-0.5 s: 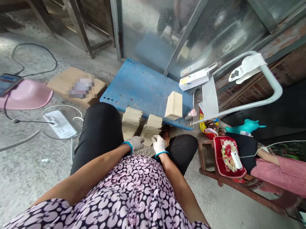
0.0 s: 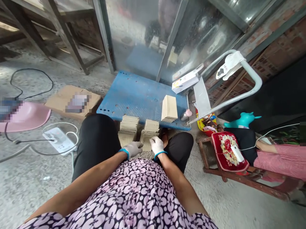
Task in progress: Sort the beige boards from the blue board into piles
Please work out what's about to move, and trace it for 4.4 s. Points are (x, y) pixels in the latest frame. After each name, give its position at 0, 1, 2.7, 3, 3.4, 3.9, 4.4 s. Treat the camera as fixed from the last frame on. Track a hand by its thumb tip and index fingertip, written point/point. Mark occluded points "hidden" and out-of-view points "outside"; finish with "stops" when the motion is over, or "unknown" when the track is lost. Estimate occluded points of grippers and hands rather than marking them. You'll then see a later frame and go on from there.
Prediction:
beige rectangular board: (172, 107) (172, 107) (171, 105) (171, 109) (171, 112) (170, 114) (169, 122)
left hand: (141, 150)/(143, 148) (145, 148)/(147, 144) (167, 118)/(167, 115) (169, 123)/(165, 118) (168, 126)/(167, 125) (169, 124)/(168, 124) (166, 135)/(165, 137)

